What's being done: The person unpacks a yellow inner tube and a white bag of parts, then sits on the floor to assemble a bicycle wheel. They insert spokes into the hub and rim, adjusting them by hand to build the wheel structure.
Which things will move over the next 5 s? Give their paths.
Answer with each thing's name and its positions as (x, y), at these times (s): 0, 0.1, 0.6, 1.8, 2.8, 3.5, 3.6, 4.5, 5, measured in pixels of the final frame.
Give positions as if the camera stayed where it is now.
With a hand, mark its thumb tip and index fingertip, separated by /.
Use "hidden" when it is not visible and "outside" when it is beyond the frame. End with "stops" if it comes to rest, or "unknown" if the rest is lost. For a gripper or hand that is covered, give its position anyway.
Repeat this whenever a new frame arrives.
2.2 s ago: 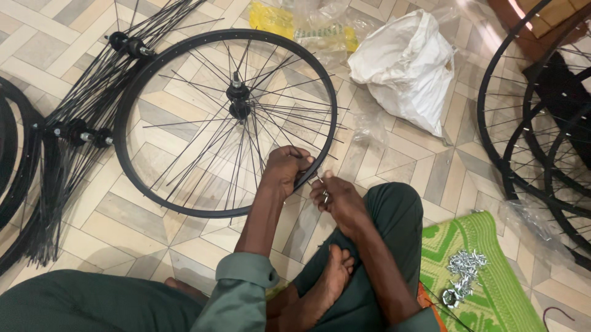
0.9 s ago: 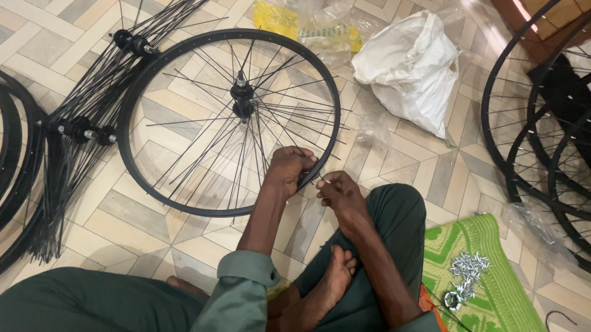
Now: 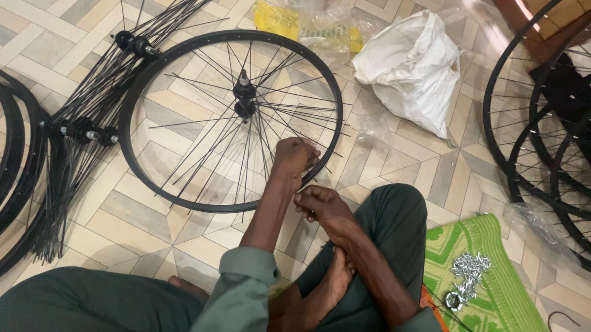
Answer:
black bicycle rim: (231, 121) (233, 121) (237, 121) (229, 127) (229, 127) (229, 127) (229, 127) (226, 143) (223, 152)
black wheel hub with spokes: (244, 99) (245, 99) (243, 101) (239, 103) (238, 103) (240, 103) (239, 103) (242, 121) (239, 134)
left hand: (314, 145)/(310, 143) (302, 146)/(295, 144) (291, 169)/(286, 176) (308, 159)/(301, 165) (307, 157)/(300, 165) (308, 157)/(301, 165) (308, 158)/(301, 166) (266, 199)/(263, 207) (227, 219)/(222, 228)
right hand: (298, 196)/(299, 204) (301, 195)/(300, 202) (302, 193)/(303, 202) (326, 176)/(319, 188) (327, 177)/(322, 182) (324, 178)/(320, 187) (325, 179)/(324, 182) (461, 262)/(464, 262) (352, 141)/(349, 141)

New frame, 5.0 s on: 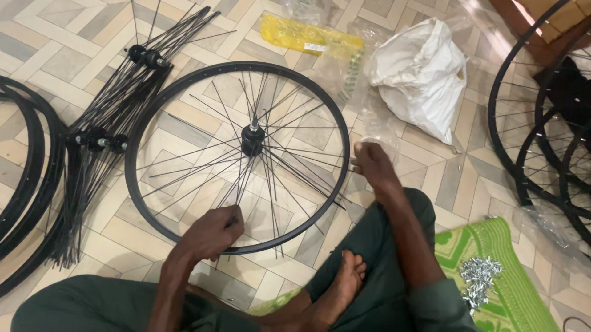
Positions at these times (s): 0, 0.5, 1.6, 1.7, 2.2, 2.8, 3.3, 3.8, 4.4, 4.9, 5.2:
black bicycle rim: (237, 158) (241, 140) (265, 138) (266, 136) (272, 130) (267, 124) (263, 122) (263, 123) (259, 126) (249, 139) (252, 138)
black wheel hub with spokes: (252, 140) (251, 122) (269, 115) (269, 114) (270, 113) (269, 111) (267, 110) (268, 110) (267, 111) (263, 117) (264, 116)
left hand: (242, 223)/(236, 233) (200, 182)/(203, 175) (345, 186)/(340, 172) (346, 184)/(340, 171) (351, 179)/(341, 167) (347, 179)/(339, 167) (346, 178)/(337, 168) (346, 179)/(337, 169) (345, 181)/(336, 165) (349, 182)/(336, 160) (348, 164)/(334, 153)
right hand: (362, 146)/(358, 146) (338, 168)/(330, 174) (378, 155)/(379, 151) (384, 131)/(388, 120) (378, 94)/(370, 102) (370, 94)/(367, 100) (372, 93)/(369, 98) (370, 94)/(366, 101) (392, 120)/(389, 123) (464, 261)/(471, 260) (380, 181)/(363, 178)

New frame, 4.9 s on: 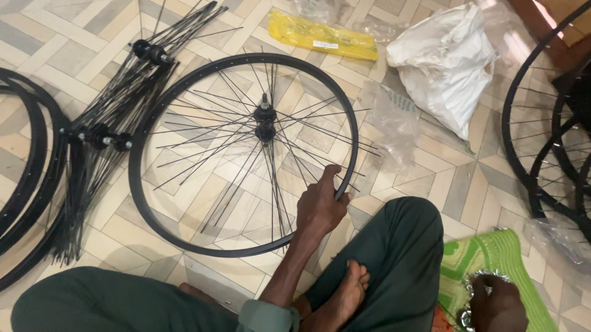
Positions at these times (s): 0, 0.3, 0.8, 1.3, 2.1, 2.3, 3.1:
black bicycle rim: (243, 155) (245, 156) (242, 156) (257, 172) (233, 158) (222, 159) (219, 169)
black wheel hub with spokes: (264, 123) (264, 122) (263, 119) (274, 119) (237, 141) (243, 138) (226, 107)
left hand: (352, 194)/(339, 170) (351, 177)/(337, 163) (284, 149)/(264, 120) (250, 119)/(247, 114) (221, 159)/(217, 155) (221, 155)/(218, 153) (192, 117)/(190, 118)
right hand: (471, 278)/(479, 278) (385, 195)/(367, 189) (336, 193)/(337, 187) (362, 191)/(361, 186) (345, 150)/(338, 145) (336, 149)/(334, 140) (347, 156)/(352, 145)

